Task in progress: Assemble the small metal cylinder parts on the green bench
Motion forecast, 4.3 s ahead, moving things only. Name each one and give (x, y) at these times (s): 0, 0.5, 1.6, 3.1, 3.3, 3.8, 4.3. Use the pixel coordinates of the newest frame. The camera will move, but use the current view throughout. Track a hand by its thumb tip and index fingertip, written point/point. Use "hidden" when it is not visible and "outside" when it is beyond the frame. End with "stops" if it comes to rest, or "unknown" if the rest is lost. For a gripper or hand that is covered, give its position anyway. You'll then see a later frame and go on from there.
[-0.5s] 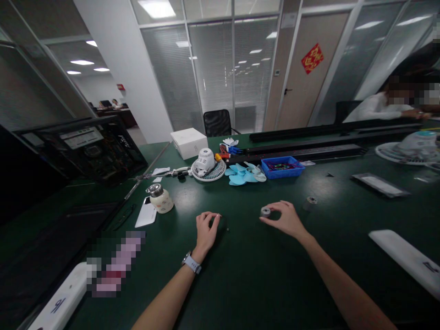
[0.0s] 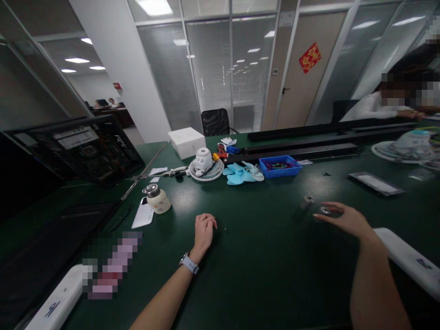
small metal cylinder: (307, 202) (307, 202) (307, 202) (307, 202) (234, 222) (235, 224) (236, 221)
tiny metal screw: (225, 229) (225, 229) (326, 209) hidden hidden hidden hidden
left hand: (210, 220)/(216, 230) (209, 220)/(215, 227) (211, 220)/(216, 228) (220, 219)/(223, 217) (234, 222)/(235, 217) (221, 220)/(223, 216) (219, 219)/(219, 212)
right hand: (318, 211)/(328, 205) (226, 235)/(224, 225) (328, 210)/(327, 208) (233, 238)/(233, 208) (235, 238)/(237, 213) (236, 234)/(237, 216) (235, 226)/(235, 217)

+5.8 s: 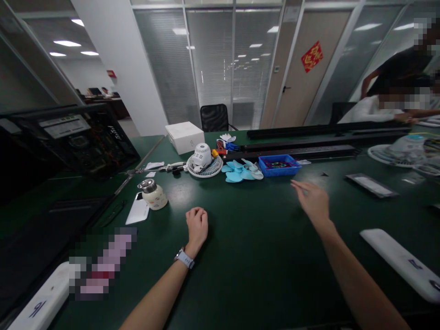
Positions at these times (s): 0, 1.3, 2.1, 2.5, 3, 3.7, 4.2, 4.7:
small metal cylinder: hidden hidden hidden (322, 213) (241, 221) (240, 223) (239, 224) (303, 207)
tiny metal screw: (291, 182) (308, 196) hidden hidden hidden hidden hidden hidden
left hand: (203, 213)/(208, 217) (204, 213)/(209, 217) (204, 213)/(209, 217) (205, 212)/(209, 217) (205, 213)/(210, 217) (239, 220)/(239, 216) (223, 224)/(223, 218) (212, 213)/(214, 206)
right hand: (295, 187)/(291, 183) (313, 199)/(309, 196) (314, 200)/(310, 191) (316, 216)/(319, 214) (235, 227)/(233, 215) (235, 237)/(236, 214) (235, 234)/(236, 218) (298, 213)/(298, 204)

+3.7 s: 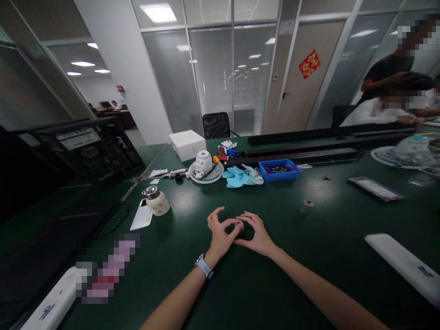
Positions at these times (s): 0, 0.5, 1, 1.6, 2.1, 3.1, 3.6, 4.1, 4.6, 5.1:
small metal cylinder: (239, 228) (238, 229) (302, 211) (310, 215) (318, 219) stops
small metal cylinder: (307, 206) (307, 206) (307, 206) (307, 206) (307, 206) (307, 206) (307, 206) (299, 203) (234, 226) (235, 227)
tiny metal screw: hidden hidden (222, 229) (222, 229) (221, 230) (319, 212) hidden hidden hidden hidden
left hand: (239, 224)/(239, 221) (223, 230)/(223, 224) (212, 218)/(214, 212) (205, 220)/(211, 224) (206, 220)/(212, 225) (206, 220)/(211, 225) (206, 220)/(212, 226) (207, 220)/(213, 226) (232, 229)/(233, 222) (226, 220)/(228, 216)
right hand: (235, 242)/(236, 219) (235, 239)/(236, 223) (298, 217)/(298, 208) (291, 205)/(295, 194) (223, 230)/(222, 228) (322, 214)/(320, 213) (313, 207)/(324, 199) (291, 204)/(294, 200) (235, 233)/(231, 216) (232, 234)/(232, 222)

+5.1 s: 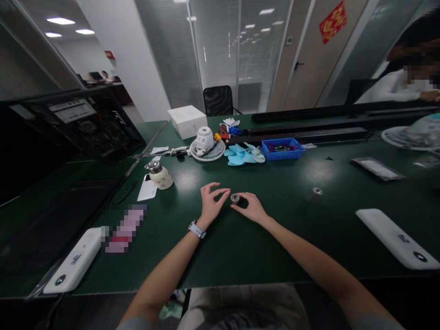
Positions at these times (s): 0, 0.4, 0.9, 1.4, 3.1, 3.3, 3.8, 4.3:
small metal cylinder: (316, 193) (316, 193) (316, 193) (316, 193) hidden (316, 193) (235, 204) (236, 202)
small metal cylinder: (235, 199) (236, 199) (314, 177) hidden (305, 182) stops
tiny metal screw: (230, 191) (227, 195) (223, 201) (223, 201) hidden hidden hidden hidden
left hand: (226, 193)/(228, 190) (224, 200)/(223, 194) (212, 192)/(216, 191) (207, 191)/(212, 191) (205, 191)/(210, 193) (206, 191)/(211, 193) (206, 191)/(211, 192) (235, 201)/(235, 198)
right hand: (232, 206)/(233, 196) (232, 206)/(233, 196) (307, 177)/(317, 180) (280, 173)/(288, 162) unknown

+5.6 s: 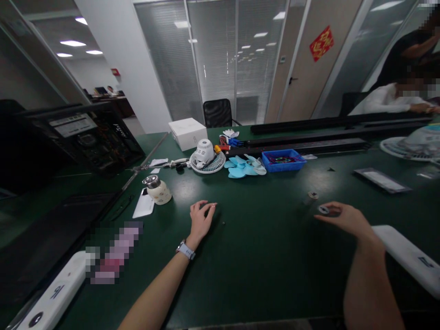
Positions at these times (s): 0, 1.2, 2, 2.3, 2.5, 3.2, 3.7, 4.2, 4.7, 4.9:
small metal cylinder: (311, 198) (311, 198) (311, 198) (311, 196) (267, 202) (239, 216) (239, 216) (240, 215) (312, 195) (313, 197)
tiny metal screw: (223, 223) (304, 193) hidden hidden hidden hidden hidden hidden hidden hidden
tiny metal screw: hidden hidden hidden hidden hidden hidden (228, 209) (220, 215) stops
left hand: (213, 206)/(216, 204) (208, 203)/(206, 199) (208, 204)/(206, 199) (209, 203)/(206, 199) (209, 204)/(206, 199) (236, 213)/(236, 209) (226, 211)/(227, 207) (210, 206)/(213, 202) (206, 209)/(211, 217) (205, 209)/(210, 217)
right hand: (315, 214)/(320, 209) (304, 199)/(301, 193) (309, 198)/(324, 191) (299, 196)/(306, 196) (264, 207)/(265, 200) (239, 228)/(242, 206) (239, 227)/(240, 208) (237, 222)/(237, 210) (305, 194)/(312, 195) (298, 189)/(311, 180)

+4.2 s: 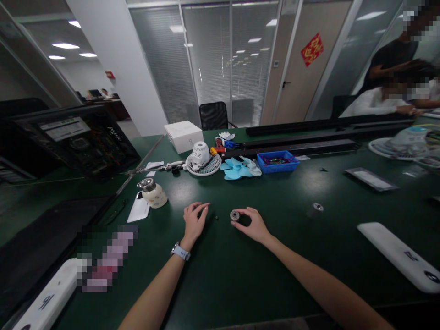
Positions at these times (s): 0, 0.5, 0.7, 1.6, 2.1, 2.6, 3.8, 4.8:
small metal cylinder: (316, 210) (316, 210) (316, 210) (316, 210) (316, 210) (316, 210) (232, 224) (310, 207)
small metal cylinder: (235, 216) (305, 196) stops
tiny metal screw: hidden hidden hidden hidden hidden hidden (230, 213) (219, 219)
tiny metal screw: (217, 217) (217, 217) (217, 217) (268, 192) (307, 192) hidden hidden hidden
left hand: (207, 208)/(210, 205) (202, 212)/(207, 219) (201, 212)/(206, 220) (202, 211)/(205, 219) (201, 206)/(200, 201) (202, 207)/(200, 205) (226, 215)/(228, 212) (209, 208)/(211, 216)
right hand: (233, 224)/(234, 212) (299, 194)/(306, 195) (292, 190)/(304, 181) (270, 194)/(270, 192) (309, 193)/(310, 192) (310, 207)/(316, 199) (229, 233)/(230, 219) (305, 213)/(308, 206)

